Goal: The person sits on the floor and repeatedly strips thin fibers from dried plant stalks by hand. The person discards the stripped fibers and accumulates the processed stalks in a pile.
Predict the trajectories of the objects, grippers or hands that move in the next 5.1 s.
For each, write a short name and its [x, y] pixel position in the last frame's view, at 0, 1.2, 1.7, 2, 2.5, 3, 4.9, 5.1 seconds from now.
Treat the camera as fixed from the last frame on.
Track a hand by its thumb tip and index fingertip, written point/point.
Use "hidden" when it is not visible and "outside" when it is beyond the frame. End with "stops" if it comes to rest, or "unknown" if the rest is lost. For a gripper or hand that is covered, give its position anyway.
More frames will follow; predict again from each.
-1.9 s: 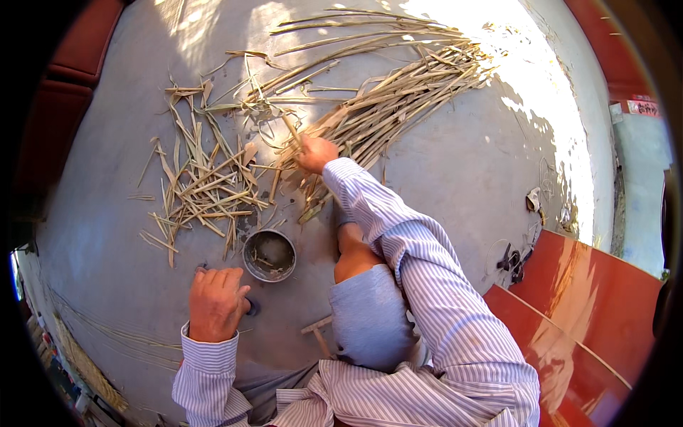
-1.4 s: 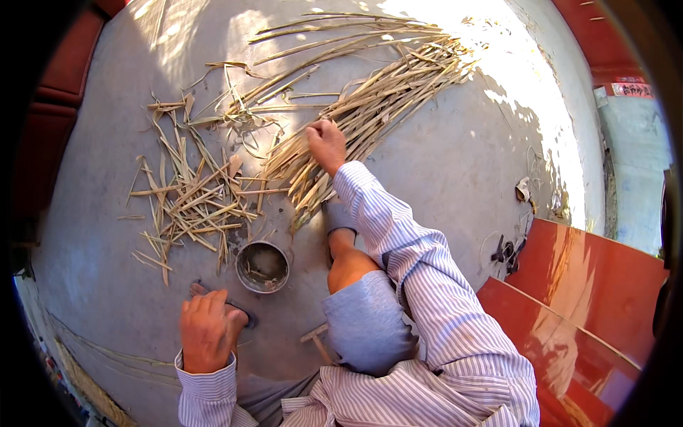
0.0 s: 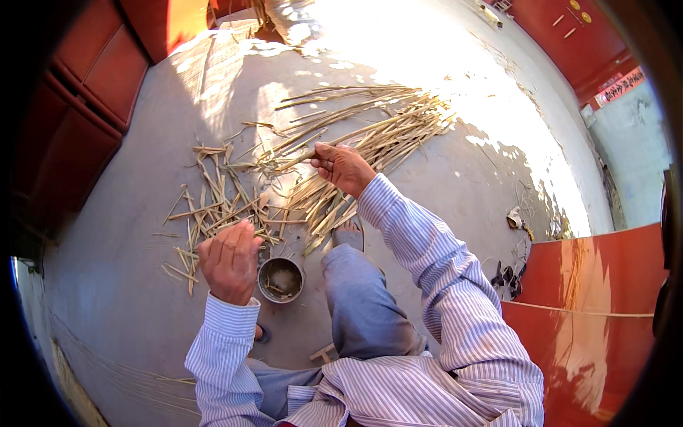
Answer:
long dried reed stalk: [304, 157] [220, 201] [209, 211] [201, 226] [208, 227] [266, 186] [195, 221] [193, 231]
left hand: [255, 239]/[249, 226] [187, 229]/[173, 225] [159, 252]/[151, 250] [195, 242]/[186, 238] [165, 225]/[159, 226] [150, 218]/[148, 218] [138, 228]/[124, 228] [160, 247]/[159, 256]
right hand: [319, 146]/[316, 152] [266, 159]/[267, 169] [286, 152]/[284, 160] [254, 176]/[252, 183] [246, 190]/[240, 198] [228, 198]/[227, 205] [240, 183]/[239, 190] [243, 187]/[239, 194]

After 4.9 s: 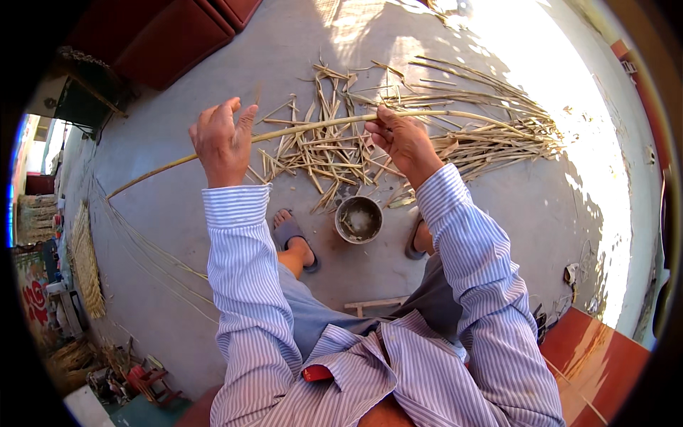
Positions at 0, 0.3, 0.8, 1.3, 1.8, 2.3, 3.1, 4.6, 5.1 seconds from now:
long dried reed stalk: [315, 125] [310, 133] [331, 131] [330, 98] [341, 115] [371, 115] [390, 107] [403, 111] [407, 99]
left hand: [257, 104]/[236, 101] [267, 135]/[259, 144] [294, 120]/[277, 123] [223, 139]/[213, 138] [317, 132]/[308, 122] [270, 110]/[264, 110] [297, 137]/[292, 130] [272, 97]/[268, 100] [316, 122]/[314, 116]
right hand: [379, 108]/[374, 114] [378, 114]/[371, 118] [359, 120]/[353, 123] [446, 94]/[438, 95] [425, 89]/[415, 97] [429, 85]/[421, 90] [447, 88]/[436, 92] [458, 92]/[449, 91] [440, 85]/[431, 89]

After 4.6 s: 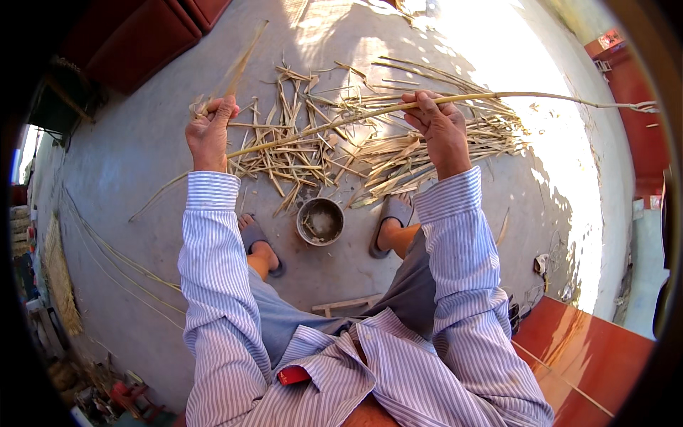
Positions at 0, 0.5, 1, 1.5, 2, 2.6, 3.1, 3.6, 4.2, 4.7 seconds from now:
long dried reed stalk: [368, 113] [372, 101] [344, 108] [341, 112] [341, 117] [342, 117] [332, 114] [326, 99] [326, 112] [324, 120]
left hand: [238, 99]/[234, 102] [281, 124]/[279, 118] [314, 120]/[308, 112] [308, 120]/[303, 119] [316, 133]/[310, 126] [315, 129]/[303, 116] [298, 131]/[289, 125] [294, 117]/[285, 117] [292, 129]/[285, 126] [215, 87]/[215, 92]
right hand: [425, 94]/[415, 93] [406, 87]/[397, 90] [400, 92]/[389, 95] [408, 95]/[402, 97] [406, 94]/[401, 100] [389, 97]/[385, 98] [401, 95]/[392, 94] [401, 97]/[387, 96] [388, 93]/[379, 88] [415, 97]/[408, 95]

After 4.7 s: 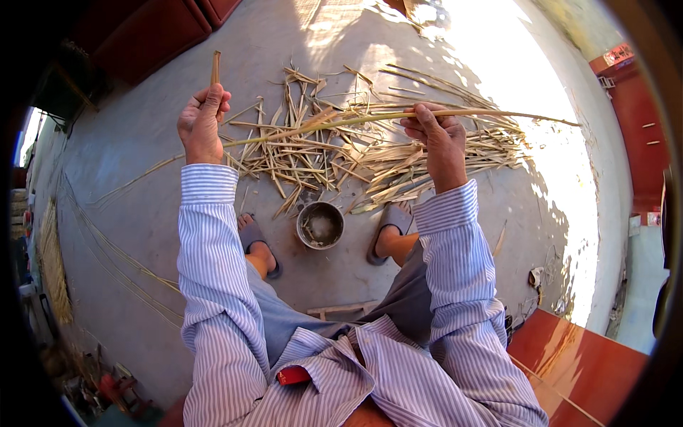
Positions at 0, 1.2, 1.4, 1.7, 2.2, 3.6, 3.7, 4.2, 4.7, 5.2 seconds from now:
long dried reed stalk: [331, 124] [342, 130] [332, 126] [293, 127] [247, 132] [258, 147] [223, 149] [189, 162] [148, 217] [116, 291]
small metal blade: hidden hidden hidden hidden hidden [263, 112] [285, 128] [227, 124] [205, 184] [191, 214]
left hand: [223, 84]/[223, 89] [296, 118]/[281, 107] [324, 138]/[315, 127] [249, 142]/[244, 139] [326, 119]/[316, 113] [260, 118]/[245, 112] [293, 136]/[281, 127] [255, 154]/[255, 149] [220, 215]/[218, 211] [159, 321]/[157, 321]
right hand: [423, 106]/[415, 104] [408, 109]/[401, 110] [374, 105]/[366, 110] [443, 99]/[435, 104] [392, 103]/[382, 111] [428, 101]/[422, 104] [428, 102]/[422, 106] [378, 115]/[374, 119] [280, 223]/[283, 223] [310, 212]/[315, 197]

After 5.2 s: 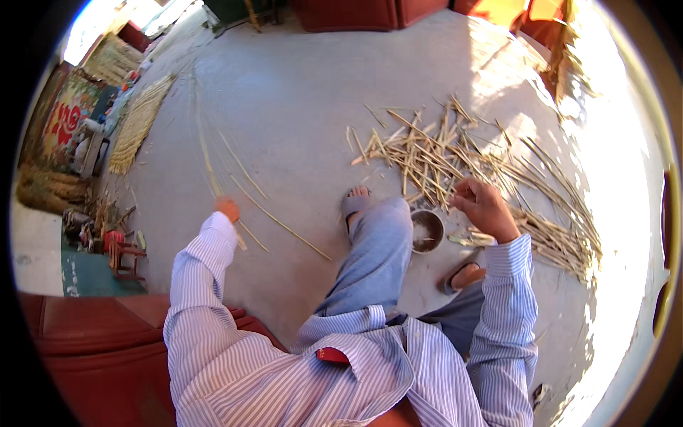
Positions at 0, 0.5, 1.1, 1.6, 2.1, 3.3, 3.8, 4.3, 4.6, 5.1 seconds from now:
long dried reed stalk: hidden hidden hidden hidden [549, 255] [559, 237] [555, 201] [524, 173] [518, 148] [505, 156]
small metal blade: [349, 150] [322, 163] hidden hidden hidden hidden hidden hidden hidden hidden
broad dried leaf: hidden hidden hidden hidden [497, 242] [539, 279] stops
left hand: [230, 219]/[228, 219] [327, 167]/[330, 156] [412, 237]/[423, 227] [414, 236]/[418, 237] [432, 240]/[433, 235] [514, 209]/[512, 201] [488, 166]/[490, 157] [442, 83]/[423, 81] [488, 137]/[480, 122] [494, 157]/[496, 143]
right hand: [456, 200]/[462, 192] [554, 267]/[551, 267] [501, 262]/[503, 264] [529, 213]/[533, 216] [524, 252]/[528, 256] [503, 214]/[494, 209] [555, 200]/[549, 196] [543, 176]/[538, 175] [532, 152]/[527, 154] [517, 155]/[509, 157]

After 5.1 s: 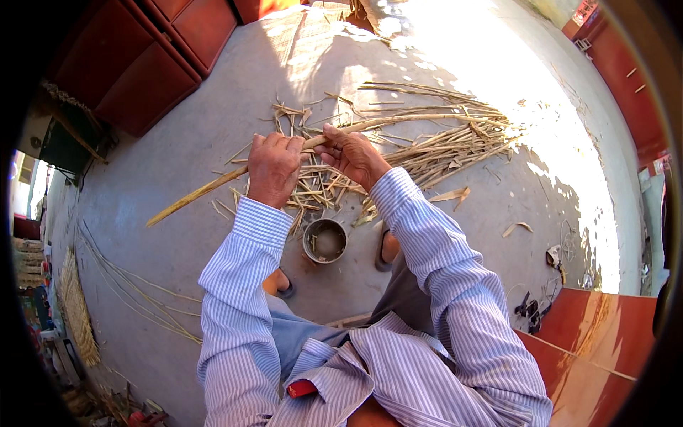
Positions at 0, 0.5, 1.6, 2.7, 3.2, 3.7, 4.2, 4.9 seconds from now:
long dried reed stalk: [320, 139] [331, 136] [291, 132] [287, 140] [300, 138] [319, 139] [337, 129] [338, 128]
left hand: [305, 152]/[297, 140] [280, 140]/[273, 137] [224, 152]/[217, 151] [269, 152]/[260, 152] [268, 158]/[261, 150] [252, 135]/[236, 128] [254, 183]/[248, 179] [279, 163]/[278, 163]
right hand: [336, 124]/[331, 132] [381, 112]/[375, 120] [381, 111]/[378, 116] [340, 122]/[338, 129] [356, 113]/[352, 118] [354, 114]/[351, 119] [389, 97]/[386, 104] [382, 103]/[372, 98]

